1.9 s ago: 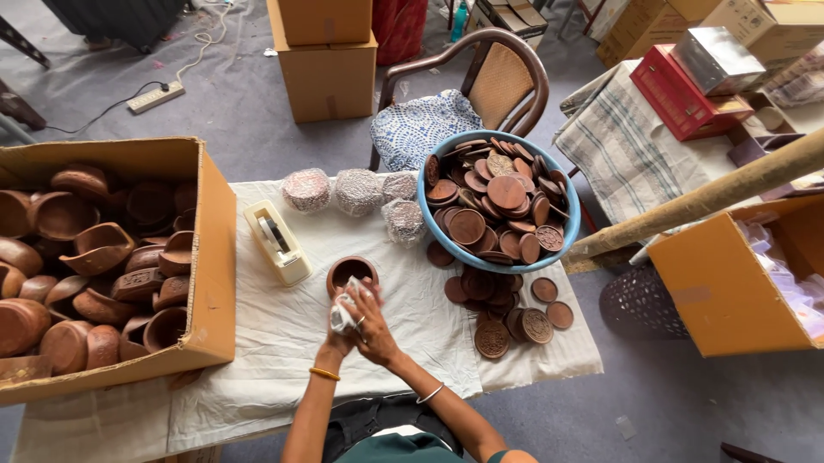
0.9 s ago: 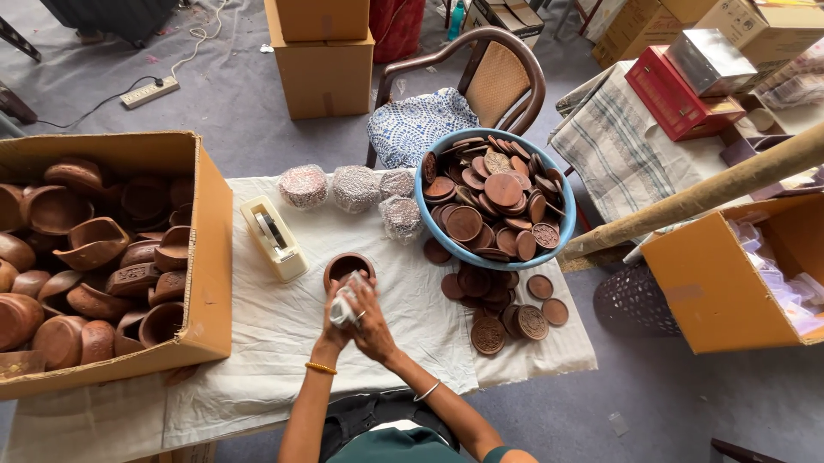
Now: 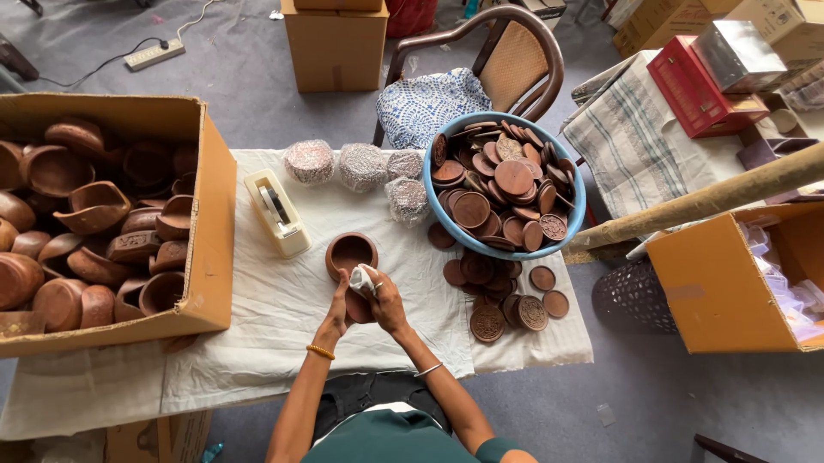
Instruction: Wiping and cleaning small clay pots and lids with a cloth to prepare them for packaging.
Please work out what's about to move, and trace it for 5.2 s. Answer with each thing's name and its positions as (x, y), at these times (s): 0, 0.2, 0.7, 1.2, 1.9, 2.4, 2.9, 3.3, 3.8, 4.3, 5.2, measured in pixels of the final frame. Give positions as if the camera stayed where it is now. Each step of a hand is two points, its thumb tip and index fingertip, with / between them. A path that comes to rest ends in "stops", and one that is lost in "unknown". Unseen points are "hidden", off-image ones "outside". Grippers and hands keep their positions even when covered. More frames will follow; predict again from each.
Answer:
white wiping cloth: (362, 279) (370, 281) (380, 304) (393, 314) (393, 311) (400, 314) (406, 323) (439, 288) (353, 267) (350, 260) (363, 254)
reddish clay lid: (359, 306) (358, 305) (354, 261) (351, 255) (354, 253) (424, 265) stops
brown clay lid: (470, 210) (470, 210) (470, 210) (470, 210) (470, 210) (470, 210) (476, 209) (413, 271) (350, 272) (352, 268) (355, 259)
left hand: (342, 271)/(367, 275) (345, 274)/(349, 289) (352, 250)/(349, 242) (366, 270)/(366, 247) (372, 266)/(344, 231) (447, 258)/(443, 222) (484, 232)/(482, 186) (426, 255)/(412, 238) (338, 254)/(364, 243) (346, 248)/(369, 238) (343, 232)/(375, 222)
right hand: (362, 287)/(363, 264) (371, 285)/(371, 270) (379, 300)/(378, 306) (395, 292)/(390, 300) (396, 289)/(391, 298) (398, 291)/(398, 301) (399, 297)/(394, 299) (443, 284)/(434, 285) (350, 280)/(349, 252) (350, 272)/(348, 243) (362, 266)/(359, 243)

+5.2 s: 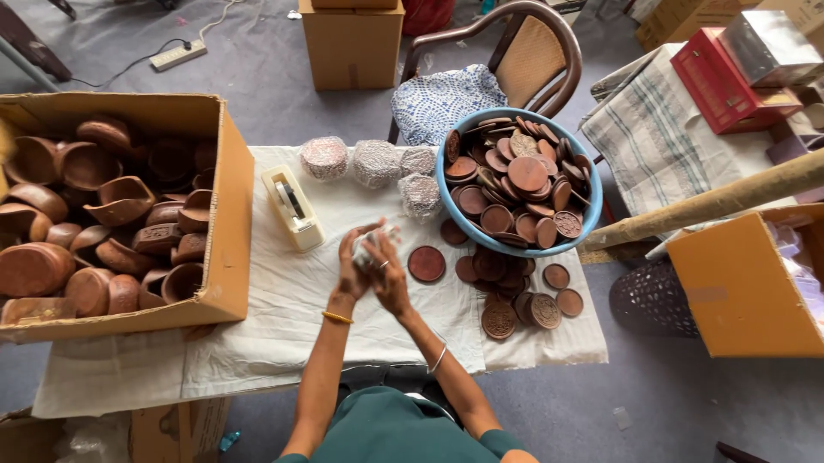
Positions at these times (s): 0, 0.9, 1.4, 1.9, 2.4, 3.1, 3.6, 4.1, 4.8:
white wiping cloth: (369, 252) (372, 247) (373, 247) (376, 246) (375, 245) (369, 249) (366, 252) (363, 253) (410, 259)
brown clay lid: (362, 257) (353, 253) (357, 255) (355, 256) (358, 253) (356, 259) (354, 263) (354, 265) (364, 276)
left hand: (351, 230)/(382, 221) (348, 241)/(367, 233) (342, 242)/(369, 231) (336, 237)/(365, 226) (338, 238)/(372, 229) (348, 242)/(374, 232) (344, 246)/(370, 235) (338, 245)/(366, 234) (354, 257)/(370, 256)
right hand: (368, 264)/(365, 241) (370, 261)/(366, 237) (364, 257)/(359, 235) (372, 256)/(371, 232) (372, 258)/(377, 233) (368, 262)/(366, 237) (364, 264)/(360, 237) (363, 262)/(362, 238) (408, 257)/(412, 244)

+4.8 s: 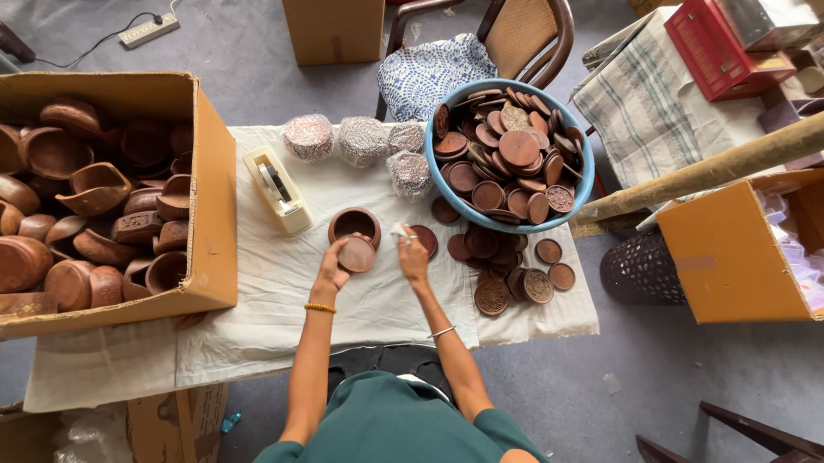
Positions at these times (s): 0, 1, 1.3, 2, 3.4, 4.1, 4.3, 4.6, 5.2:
white wiping cloth: (402, 237) (410, 247) (407, 248) (410, 255) (410, 255) (410, 255) (410, 255) (410, 250) (362, 250)
brown clay lid: (357, 255) (357, 236) (357, 236) (357, 236) (357, 228) (378, 215) (427, 211) (423, 216) (423, 216)
wide brown clay lid: (519, 148) (519, 148) (519, 148) (519, 148) (343, 274) (346, 275) (347, 275) (347, 270) (376, 243)
left hand: (345, 236)/(362, 234) (353, 244)/(347, 235) (352, 246)/(344, 239) (356, 269)/(334, 249) (339, 270)/(337, 270) (345, 272)/(340, 273) (346, 273)/(341, 274) (338, 270)/(341, 275) (358, 249)/(368, 247)
right hand: (401, 235)/(404, 221) (417, 242)/(417, 233) (415, 243)/(415, 234) (480, 167)/(497, 156) (358, 241)/(363, 217) (372, 214)/(380, 218) (418, 200)/(422, 199) (407, 245)/(417, 223) (374, 255)/(372, 232)

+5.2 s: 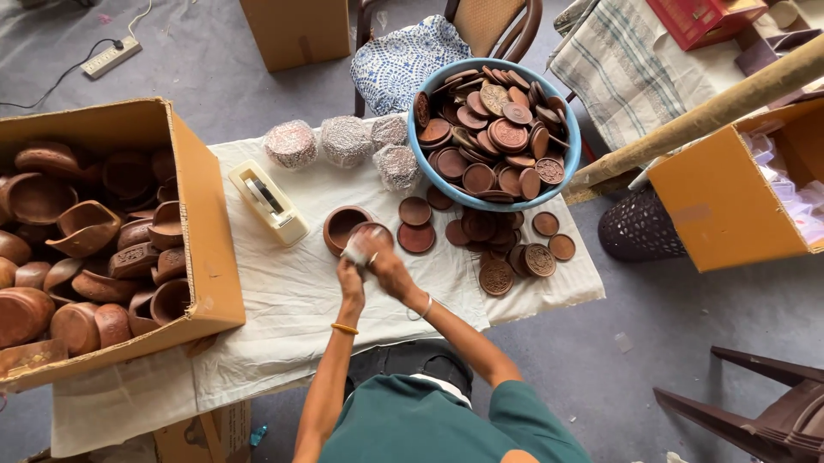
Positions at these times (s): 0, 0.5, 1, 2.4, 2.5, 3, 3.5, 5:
white wiping cloth: (357, 252) (377, 231) (352, 241) (335, 225) (316, 224) hidden hidden (374, 228)
wide brown clay lid: (371, 243) (367, 247) (363, 230) (344, 247) (349, 256) (358, 246) (366, 237) (361, 238)
left hand: (355, 251)/(364, 247) (356, 245)/(367, 251) (349, 242)/(358, 237) (329, 246)/(340, 238) (330, 251)/(339, 245) (342, 273)/(339, 262) (358, 274)/(361, 268) (351, 239)/(357, 231)
right hand: (371, 254)/(366, 233) (383, 236)/(379, 207) (367, 249)/(357, 223) (349, 231)/(339, 207) (322, 231)/(317, 207) (339, 259)/(332, 234) (339, 298)/(325, 276) (378, 240)/(373, 216)

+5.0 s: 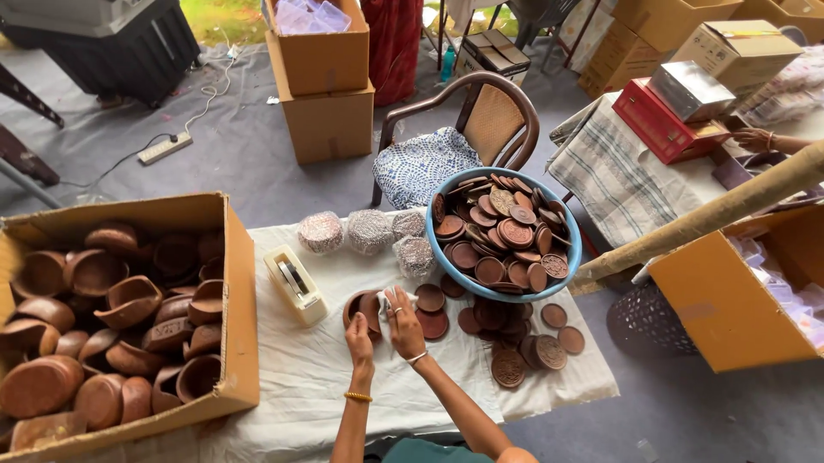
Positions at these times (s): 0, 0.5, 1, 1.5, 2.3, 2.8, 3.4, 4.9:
white wiping cloth: (385, 305) (378, 322) (367, 321) (371, 320) (371, 320) (392, 315) (384, 305) (364, 322)
wide brown clay lid: (369, 313) (366, 311) (369, 307) (380, 315) (355, 325) (370, 314) (374, 317) (358, 328)
left hand: (360, 312)/(366, 305) (354, 311)/(366, 325) (343, 314)/(367, 316) (342, 323)/(357, 313) (327, 325)/(360, 309) (347, 317)/(356, 312) (365, 319)/(370, 317) (336, 323)/(361, 313)
right hand: (386, 315)/(383, 292) (378, 325)/(376, 301) (366, 335)/(363, 309) (359, 338)/(356, 315) (355, 333)/(373, 303) (380, 316)/(395, 305) (383, 308)/(381, 284) (356, 329)/(358, 302)

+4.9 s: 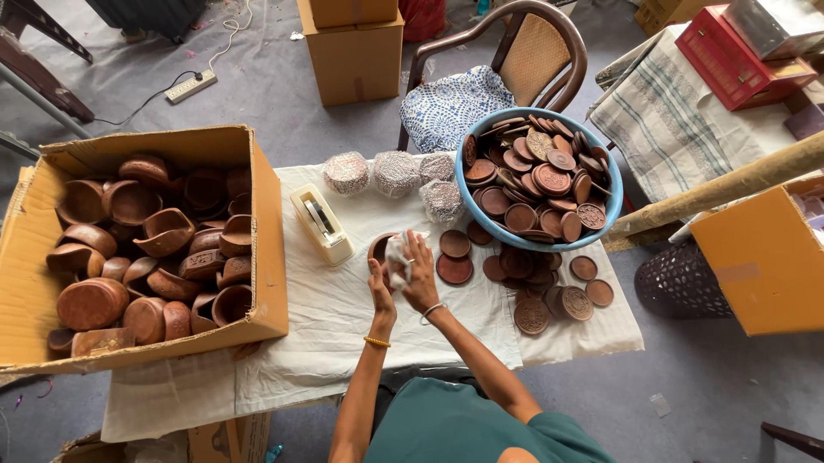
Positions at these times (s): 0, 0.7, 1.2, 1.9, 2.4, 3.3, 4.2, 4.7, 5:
white wiping cloth: (398, 261) (402, 268) (406, 260) (391, 270) (399, 264) (442, 306) (448, 293) stops
left hand: (370, 261)/(393, 254) (371, 257)/(390, 250) (374, 255)/(401, 255) (368, 265)/(389, 256) (374, 254)/(393, 253) (409, 259)/(408, 246) (416, 272)/(404, 253) stops
right hand: (390, 268)/(392, 242) (406, 280)/(402, 258) (402, 268)/(412, 246) (391, 288)/(392, 262) (395, 281)/(401, 251) (443, 294)/(445, 290) (441, 291)/(452, 279) (464, 227)/(465, 219) (513, 137)/(507, 132)

